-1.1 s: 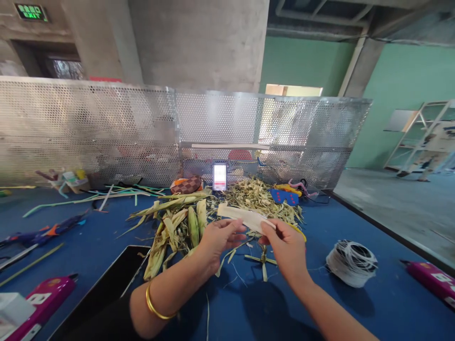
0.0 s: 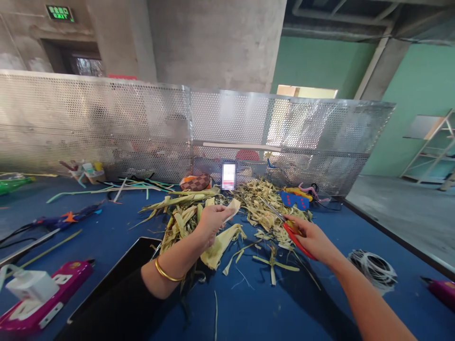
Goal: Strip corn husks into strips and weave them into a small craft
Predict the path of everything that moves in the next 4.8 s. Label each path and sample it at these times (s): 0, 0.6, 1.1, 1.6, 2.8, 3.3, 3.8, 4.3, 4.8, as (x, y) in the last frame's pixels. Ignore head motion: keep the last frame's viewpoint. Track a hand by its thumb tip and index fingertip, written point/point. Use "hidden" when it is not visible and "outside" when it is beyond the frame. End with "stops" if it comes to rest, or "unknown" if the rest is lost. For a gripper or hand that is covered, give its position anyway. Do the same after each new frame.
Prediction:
pale corn husk strip: (226, 214) (238, 228) (235, 238) (257, 240) (263, 229) (264, 231) (264, 230) (264, 237) (254, 227)
red and yellow scissors: (289, 226) (278, 244) (285, 232) (306, 241) (306, 241) (306, 241) (296, 240) (289, 240) (284, 239)
left hand: (239, 209)/(233, 217) (253, 220)/(244, 229) (251, 224)/(248, 229) (254, 221)/(251, 221) (256, 222)/(260, 223) (254, 223)/(256, 227) (256, 226)/(254, 227) (266, 241)/(261, 249) (257, 234)/(256, 236)
right hand: (288, 234)/(281, 219) (270, 252)/(263, 232) (282, 234)/(278, 224) (268, 231)/(265, 235) (278, 231)/(270, 224) (281, 231)/(271, 234) (277, 229)/(274, 228) (275, 232)/(270, 232) (299, 247)/(286, 234)

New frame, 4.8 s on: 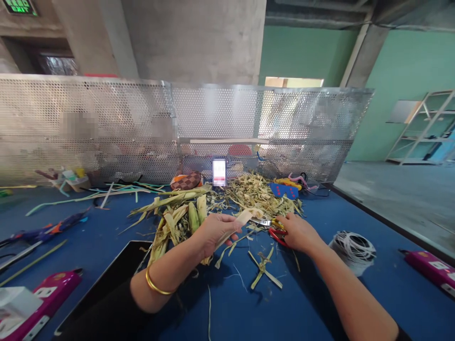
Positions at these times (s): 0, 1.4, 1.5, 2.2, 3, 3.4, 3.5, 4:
pale corn husk strip: (242, 220) (251, 229) (253, 231) (253, 204) (251, 210) (249, 211) (250, 213) (250, 208)
red and yellow scissors: (274, 228) (301, 229) stops
left hand: (245, 226)/(245, 228) (247, 231)/(252, 233) (247, 233)/(251, 235) (261, 212)/(257, 211) (253, 206)/(247, 210) (252, 205)/(250, 208) (250, 203)/(249, 209) (230, 188)/(231, 191)
right hand: (289, 234)/(276, 223) (256, 227)/(253, 228) (258, 225)/(255, 232) (270, 212)/(267, 215) (262, 217)/(261, 226) (259, 220)/(260, 228) (258, 220)/(259, 228) (262, 217)/(261, 224)

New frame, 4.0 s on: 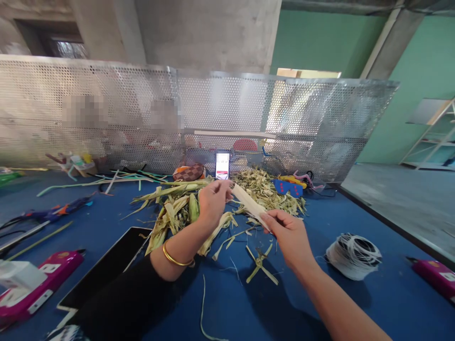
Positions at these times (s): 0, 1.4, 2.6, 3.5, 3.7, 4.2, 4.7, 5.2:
pale corn husk strip: (250, 204) (263, 195) (254, 199) (260, 200) (256, 198) (251, 198) (252, 200) (252, 196)
left hand: (230, 181)/(232, 184) (257, 199)/(254, 211) (264, 210)/(260, 217) (271, 219)/(268, 227) (269, 215)/(266, 222) (265, 211)/(260, 216) (261, 213)/(262, 219) (261, 200)/(248, 230)
right hand: (262, 214)/(260, 220) (272, 207)/(271, 213) (264, 226)/(256, 228) (264, 222)/(269, 217) (265, 220)/(268, 215) (266, 217)/(267, 221) (259, 224)/(262, 221) (276, 215)/(272, 220)

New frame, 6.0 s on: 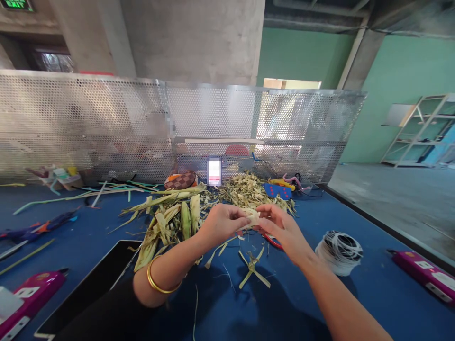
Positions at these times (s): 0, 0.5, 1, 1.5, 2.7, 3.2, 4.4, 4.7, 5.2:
pale corn husk strip: (250, 218) (242, 235) (242, 228) (230, 222) (228, 207) (222, 211) (236, 238) (240, 197) (235, 202)
red and yellow scissors: (272, 238) (272, 238) (272, 238) (270, 231) (263, 227) (263, 224) (267, 240) stops
left hand: (251, 220)/(249, 227) (257, 224)/(254, 230) (252, 221)/(251, 230) (239, 211)/(240, 218) (233, 204)/(234, 210) (234, 203)/(232, 211) (240, 235)/(250, 213) (238, 196)/(234, 199) (246, 207)/(242, 212)
right hand: (257, 220)/(255, 212) (257, 218)/(257, 226) (263, 214)/(259, 218) (283, 237)/(274, 220) (251, 233)/(248, 222) (252, 231)/(251, 228) (238, 232)/(243, 241) (247, 207)/(249, 218) (247, 213)/(248, 221)

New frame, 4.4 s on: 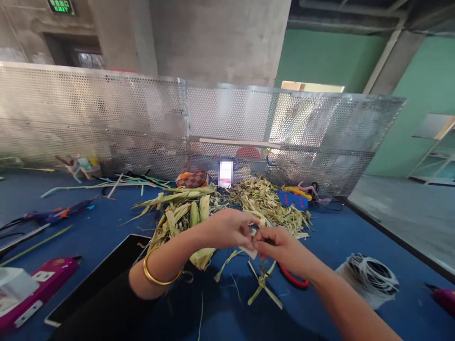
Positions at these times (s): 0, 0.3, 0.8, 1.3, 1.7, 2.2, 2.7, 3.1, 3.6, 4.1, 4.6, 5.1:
pale corn husk strip: (249, 248) (256, 204) (250, 208) (251, 207) (253, 205) (255, 208) (254, 208) (254, 206) (249, 205) (254, 203) (258, 204) (253, 205)
left hand: (254, 246)/(265, 223) (253, 203)/(248, 205) (262, 216)/(257, 220) (262, 217)/(256, 225) (262, 219)/(262, 223) (272, 230)/(268, 224) (268, 224)/(267, 224) (264, 222)/(264, 223) (259, 221)/(257, 222) (262, 222)/(261, 221) (264, 221)/(264, 222) (256, 213)/(259, 218)
right hand: (251, 242)/(256, 253) (263, 216)/(264, 228) (262, 222)/(262, 231) (260, 226)/(254, 230) (262, 221)/(261, 227) (265, 223)/(267, 222) (263, 223)/(269, 222) (264, 221)/(270, 221) (265, 225)/(257, 226) (265, 222)/(263, 226) (264, 222)/(266, 224) (263, 223)/(267, 231)

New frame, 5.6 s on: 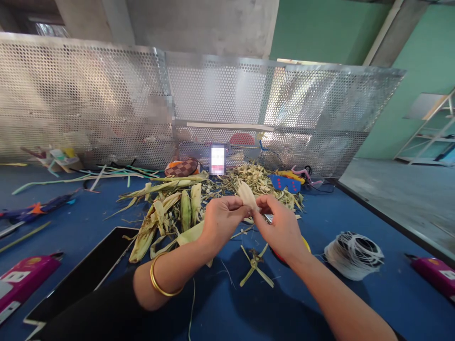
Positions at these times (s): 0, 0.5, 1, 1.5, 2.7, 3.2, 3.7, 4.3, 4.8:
pale corn husk strip: (247, 196) (248, 199) (245, 195) (239, 197) (235, 197) (233, 193) (238, 201) (236, 206) (238, 198)
left hand: (252, 209)/(251, 213) (252, 209)/(252, 212) (248, 207)/(249, 209) (241, 196)/(245, 203) (231, 192)/(241, 198) (246, 196)/(242, 201) (244, 194)/(244, 201) (234, 182)/(235, 195) (248, 198)/(247, 207)
right hand: (254, 211)/(253, 207) (260, 210)/(256, 212) (249, 208)/(252, 211) (253, 208)/(245, 202) (254, 219)/(237, 212) (252, 220)/(234, 211) (250, 206)/(245, 213) (238, 217)/(243, 235) (240, 214)/(246, 231)

